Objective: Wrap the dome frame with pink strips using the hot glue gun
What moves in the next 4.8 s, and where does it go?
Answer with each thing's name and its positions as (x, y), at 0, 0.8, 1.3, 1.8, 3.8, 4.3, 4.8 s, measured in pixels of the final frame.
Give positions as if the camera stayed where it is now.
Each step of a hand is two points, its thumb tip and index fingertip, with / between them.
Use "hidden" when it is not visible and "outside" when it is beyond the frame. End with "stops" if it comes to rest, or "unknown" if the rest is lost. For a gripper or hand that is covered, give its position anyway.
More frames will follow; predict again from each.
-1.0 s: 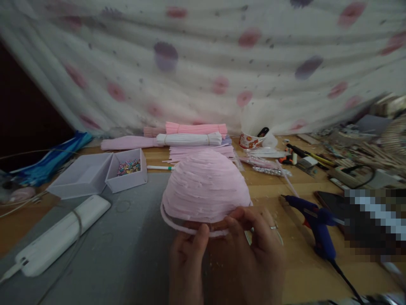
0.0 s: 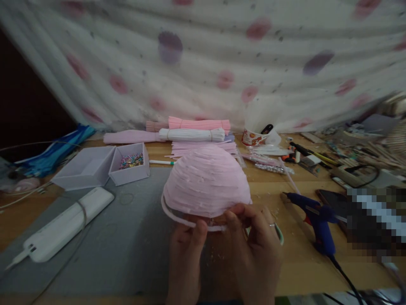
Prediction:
pink strip-wrapped dome frame: (206, 186) (203, 189) (204, 191) (204, 191) (202, 214) (204, 210) (202, 206)
left hand: (204, 216)/(208, 217) (198, 217)/(197, 215) unknown
right hand: (228, 211)/(227, 215) (219, 213)/(230, 211) (222, 221)/(232, 221) (222, 216)/(228, 220) unknown

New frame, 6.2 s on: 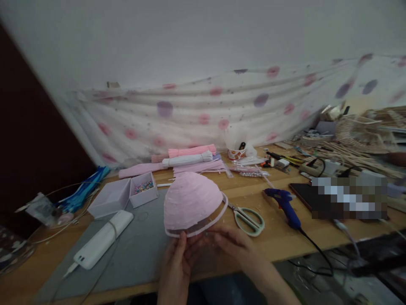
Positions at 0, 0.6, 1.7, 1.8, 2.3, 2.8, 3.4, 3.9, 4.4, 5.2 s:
pink strip-wrapped dome frame: (193, 202) (186, 190) (182, 187) (181, 192) (191, 190) (204, 199) (191, 215) (190, 209) stops
left hand: (189, 233)/(190, 233) (182, 213)/(180, 214) (165, 210)/(165, 209) (163, 217)/(162, 216) (176, 209)/(177, 207) (200, 220)/(198, 215) (170, 225)/(167, 224) unknown
right hand: (213, 236)/(206, 236) (260, 209)/(249, 216) (225, 191)/(219, 195) (238, 190)/(233, 203) (229, 202)/(230, 219) (222, 216)/(216, 216) (240, 199)/(247, 220) (195, 157)/(200, 167) (200, 182)/(201, 202) (221, 201)/(218, 220)

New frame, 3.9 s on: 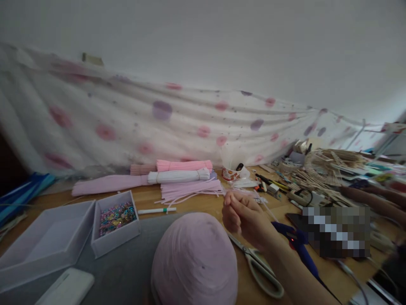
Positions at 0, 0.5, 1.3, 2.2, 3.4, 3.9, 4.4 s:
right hand: (229, 196)/(227, 207) (249, 247)/(248, 283) outside (295, 293)/outside outside outside outside

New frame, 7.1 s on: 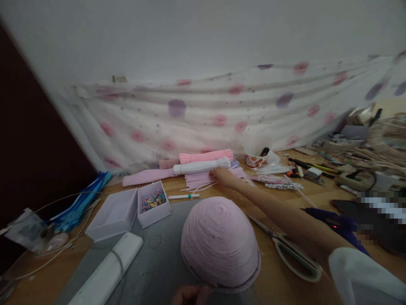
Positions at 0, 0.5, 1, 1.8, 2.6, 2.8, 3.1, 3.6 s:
pink strip-wrapped dome frame: (220, 242) (220, 242) (220, 242) (220, 242) (220, 242) (220, 242) (218, 238) (225, 234)
single pink strip: hidden hidden (223, 126) (275, 300) outside outside (257, 300) (267, 287)

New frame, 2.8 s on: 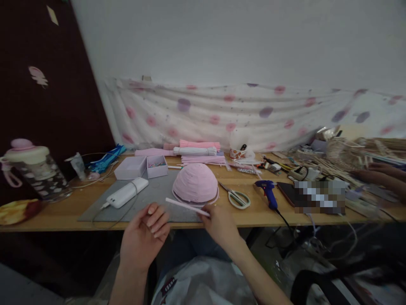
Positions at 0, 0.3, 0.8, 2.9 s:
pink strip-wrapped dome frame: (195, 185) (195, 184) (199, 180) (217, 182)
single pink strip: (207, 214) (210, 212) (215, 202) hidden
left hand: (157, 208)/(148, 215) (157, 209)/(148, 215) (192, 203)/(194, 205) (212, 182)/(211, 184)
right hand: (197, 212)/(197, 218) (200, 211)/(202, 207) (216, 202)/(206, 200) unknown

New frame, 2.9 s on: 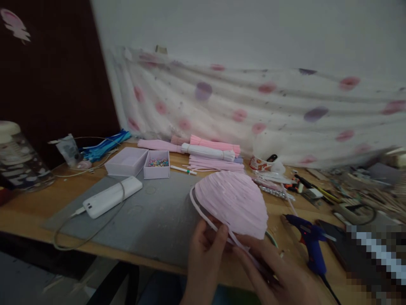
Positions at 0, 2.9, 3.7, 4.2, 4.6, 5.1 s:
pink strip-wrapped dome frame: (230, 208) (203, 214) stops

